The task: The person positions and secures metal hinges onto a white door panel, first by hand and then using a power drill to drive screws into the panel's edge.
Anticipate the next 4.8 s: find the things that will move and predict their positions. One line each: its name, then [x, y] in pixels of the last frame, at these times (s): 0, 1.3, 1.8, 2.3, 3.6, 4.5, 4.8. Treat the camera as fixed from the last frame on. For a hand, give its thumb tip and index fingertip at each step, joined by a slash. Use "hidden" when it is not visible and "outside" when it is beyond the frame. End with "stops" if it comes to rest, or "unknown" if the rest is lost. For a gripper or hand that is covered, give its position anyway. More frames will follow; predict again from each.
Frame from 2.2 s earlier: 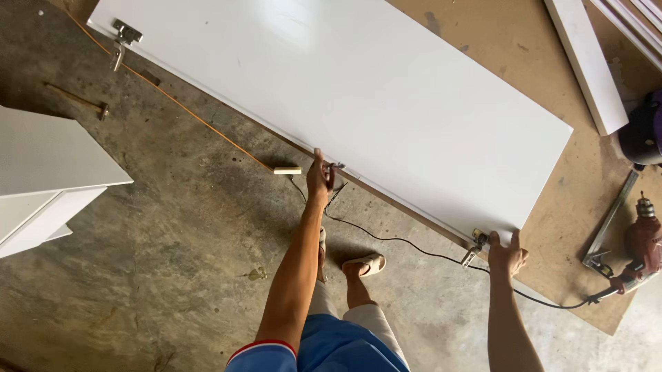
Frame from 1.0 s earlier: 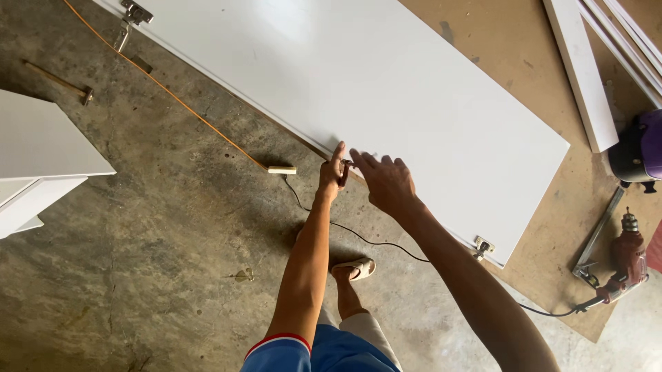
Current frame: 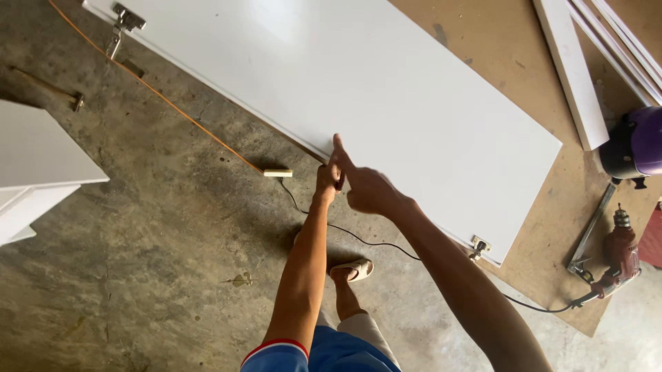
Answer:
right hand: [356, 200]/[340, 144] [352, 207]/[344, 150] [345, 186]/[357, 153] [368, 168]/[368, 130] [344, 173]/[345, 170] [341, 165]/[345, 159] [339, 166]/[338, 163]

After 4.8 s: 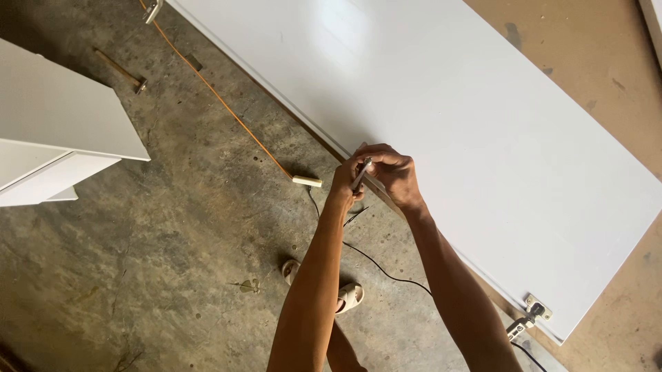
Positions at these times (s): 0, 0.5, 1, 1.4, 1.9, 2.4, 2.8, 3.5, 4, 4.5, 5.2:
right hand: [361, 170]/[360, 167] [360, 170]/[368, 167] [356, 170]/[357, 157] [361, 171]/[368, 169] [370, 177]/[381, 144] [348, 168]/[353, 184] [348, 179]/[376, 197] [366, 154]/[392, 147] [361, 179]/[384, 189] [346, 171]/[359, 180] [369, 142]/[358, 160]

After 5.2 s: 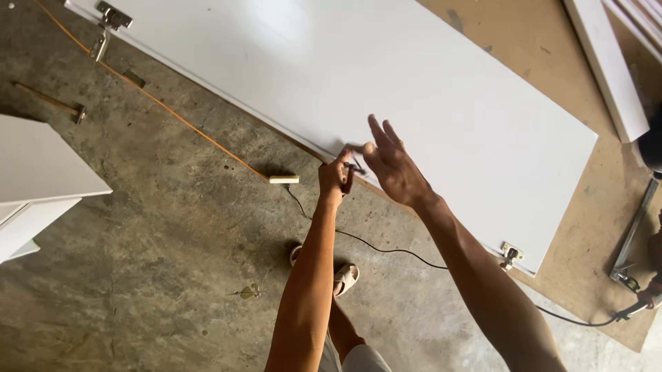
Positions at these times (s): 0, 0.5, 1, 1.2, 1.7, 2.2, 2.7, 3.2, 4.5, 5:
red C-clamp: [350, 176] [349, 172] [338, 185] [306, 172] [303, 160] [337, 170] [321, 148] [316, 136] [307, 135] [309, 139]
white door panel with hinges: [354, 91] [354, 91] [354, 91] [357, 91] [347, 89] [356, 84] [367, 81] stops
left hand: [347, 152]/[343, 165] [348, 150]/[344, 165] [320, 153]/[330, 164] [289, 137]/[300, 139] [287, 126]/[297, 148] [323, 135]/[322, 153] [310, 128]/[318, 149] [290, 132]/[304, 147] [303, 124]/[306, 141] [301, 119]/[308, 138]
right hand: [361, 148]/[348, 162] [347, 183]/[356, 194] [349, 183]/[354, 140] [321, 167]/[335, 128] [313, 149]/[323, 112] [345, 171]/[338, 135] [314, 167]/[323, 160] [308, 152]/[317, 150] [296, 128]/[299, 122] [301, 126]/[300, 126]

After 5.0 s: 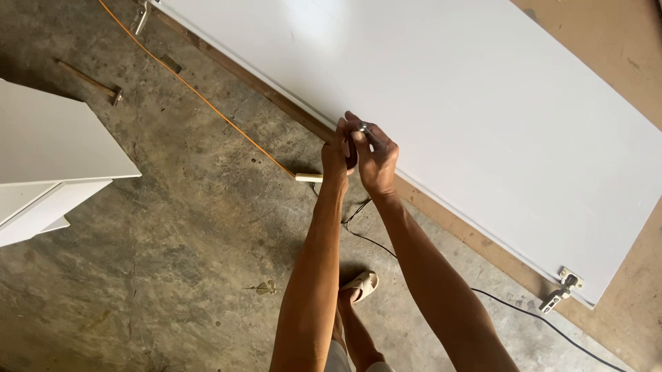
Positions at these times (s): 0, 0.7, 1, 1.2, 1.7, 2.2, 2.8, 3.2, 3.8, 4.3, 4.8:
red C-clamp: [352, 148] [349, 144] [350, 142] [349, 145] [347, 142] [335, 140] [333, 133] stops
left hand: [344, 123]/[348, 145] [338, 117]/[348, 144] [339, 116]/[355, 133] [338, 118]/[350, 142] [340, 189]/[312, 154] [348, 152]/[340, 126] [344, 145]/[340, 120] [343, 143]/[337, 115] [346, 140]/[339, 106] [333, 145]/[333, 112] [332, 143]/[337, 124]
right hand: [347, 134]/[346, 133] [345, 129]/[349, 126] [349, 127]/[340, 129] [349, 134]/[354, 124] [345, 124]/[362, 133] [336, 127]/[351, 131] [341, 116]/[345, 123] [341, 116]/[351, 126] [348, 125]/[342, 129] [332, 113]/[347, 124] [371, 105]/[337, 79]

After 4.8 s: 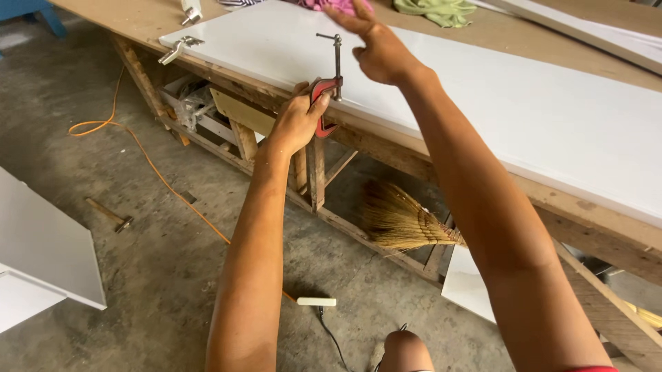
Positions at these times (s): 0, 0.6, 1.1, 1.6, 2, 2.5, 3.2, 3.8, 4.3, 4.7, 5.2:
red C-clamp: [325, 97] [323, 96] [322, 98] [324, 94] [323, 97] [325, 99] [327, 95] [328, 111] [327, 107] [339, 80] [336, 89]
left hand: [328, 97]/[334, 103] [327, 94]/[335, 96] [327, 95]/[333, 103] [330, 91]/[325, 118] [327, 97]/[338, 100] [328, 97]/[338, 100] [329, 110]/[334, 101] [334, 143]/[341, 116] [331, 142]/[341, 122] [342, 69]/[343, 103] [341, 98]/[330, 111]
right hand: [363, 57]/[325, 7] [341, 56]/[325, 22] [300, 50]/[343, 53] [355, 48]/[329, 42] [331, 38]/[326, 42] [330, 39]/[350, 43] [344, 48]/[353, 63] [349, 97]/[346, 98] [332, 100]/[339, 110] [439, 148]/[437, 167] unknown

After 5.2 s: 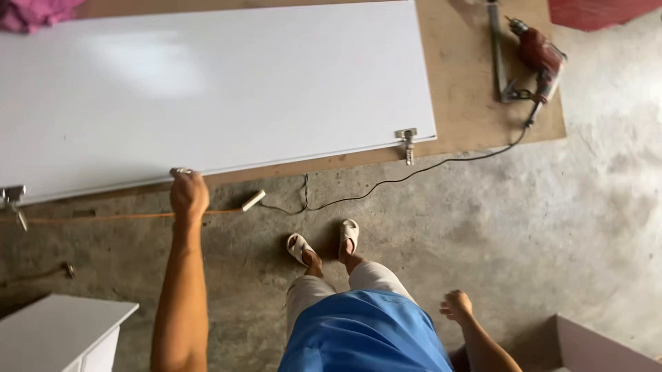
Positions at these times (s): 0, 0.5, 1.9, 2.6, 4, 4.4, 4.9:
red C-clamp: [182, 174] [194, 186] stops
red corded power drill: [540, 56] [540, 56] [486, 135] [460, 137] [420, 119] stops
left hand: [190, 175]/[186, 177] [236, 186]/[198, 190] [404, 157]/[388, 138] stops
right hand: [447, 300]/[441, 302] [493, 197]/[493, 195] [530, 158]/[492, 139] [482, 170]/[464, 146] [447, 146]/[426, 109] stops

